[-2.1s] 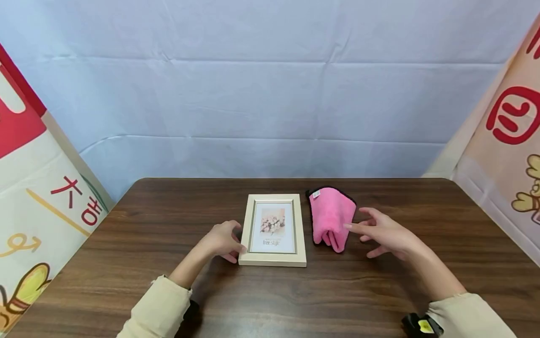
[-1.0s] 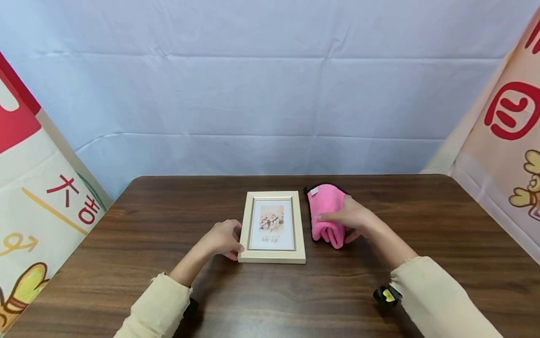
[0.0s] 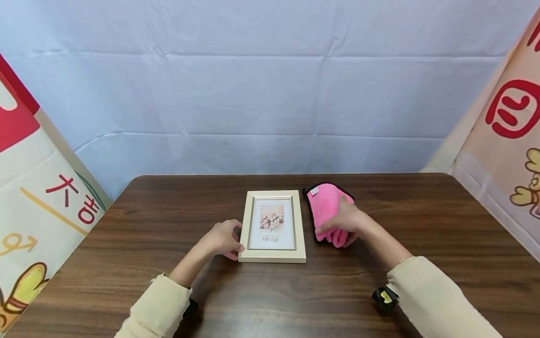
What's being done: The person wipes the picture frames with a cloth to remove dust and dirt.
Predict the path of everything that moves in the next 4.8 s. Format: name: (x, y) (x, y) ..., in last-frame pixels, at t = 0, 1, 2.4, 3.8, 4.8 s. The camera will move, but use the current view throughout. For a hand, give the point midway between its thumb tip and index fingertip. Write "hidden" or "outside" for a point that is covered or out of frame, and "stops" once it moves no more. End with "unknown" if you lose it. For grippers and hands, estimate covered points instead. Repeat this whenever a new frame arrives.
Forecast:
pink cloth with black trim: (329, 211) (327, 214) (327, 211) (312, 218) (308, 206)
right hand: (330, 224) (337, 218) (336, 215) (324, 225) (319, 211)

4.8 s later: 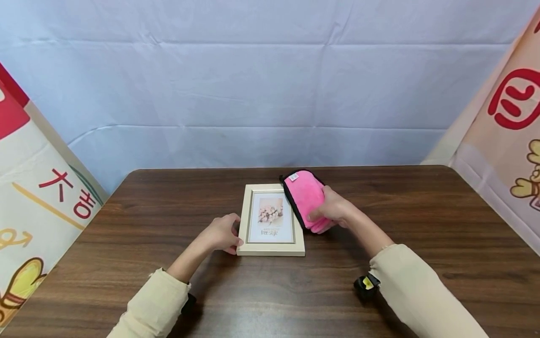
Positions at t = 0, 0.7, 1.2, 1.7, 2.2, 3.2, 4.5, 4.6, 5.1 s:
pink cloth with black trim: (307, 200) (308, 220) (307, 214) (305, 200) (305, 203) (305, 207) (305, 208) (306, 209) (303, 202)
right hand: (318, 205) (319, 226) (317, 219) (315, 207) (315, 212) (314, 216) (314, 218) (314, 218) (312, 212)

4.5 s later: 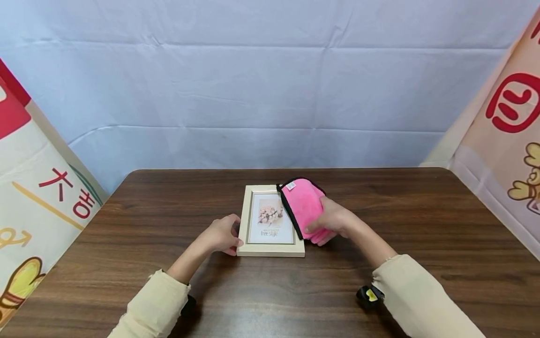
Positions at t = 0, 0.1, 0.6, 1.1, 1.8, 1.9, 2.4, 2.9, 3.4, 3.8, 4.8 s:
pink cloth with black trim: (305, 209) (306, 210) (303, 203) (303, 204) (303, 212) (303, 210) (295, 190) (266, 205) (277, 201) (294, 194) (269, 203)
right hand: (314, 219) (314, 219) (312, 213) (314, 212) (315, 221) (316, 216) (306, 200) (278, 215) (290, 209) (305, 203) (282, 213)

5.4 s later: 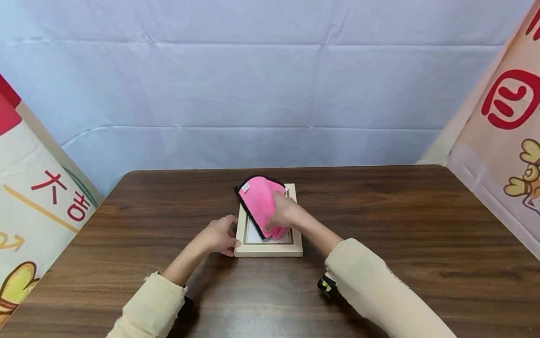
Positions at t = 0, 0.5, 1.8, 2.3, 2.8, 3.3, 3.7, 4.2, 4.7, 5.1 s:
pink cloth with black trim: (262, 205) (267, 202) (262, 206) (273, 199) (270, 200) (268, 204) (267, 205) (277, 195) (274, 199) (266, 204)
right hand: (274, 216) (282, 213) (274, 216) (289, 209) (286, 213) (281, 216) (284, 216) (293, 205) (288, 209) (279, 212)

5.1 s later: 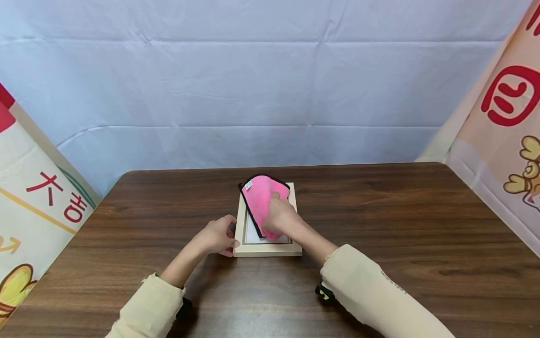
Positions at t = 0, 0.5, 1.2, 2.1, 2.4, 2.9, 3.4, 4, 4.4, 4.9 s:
pink cloth with black trim: (265, 204) (272, 198) (266, 202) (266, 200) (270, 197) (266, 202) (265, 200) (273, 195) (264, 202) (268, 199)

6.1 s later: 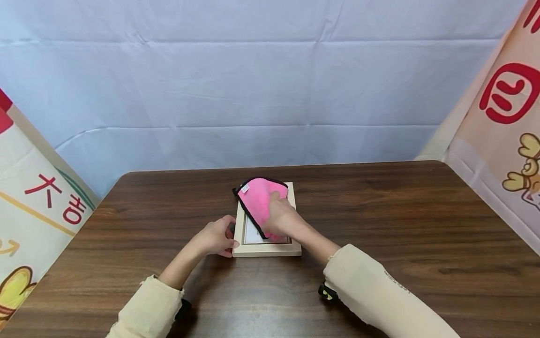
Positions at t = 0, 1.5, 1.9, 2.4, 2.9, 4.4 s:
pink cloth with black trim: (262, 206) (271, 199) (272, 199) (267, 202) (274, 195) (272, 198)
right hand: (277, 213) (287, 208) (286, 208) (281, 212) (289, 204) (290, 209)

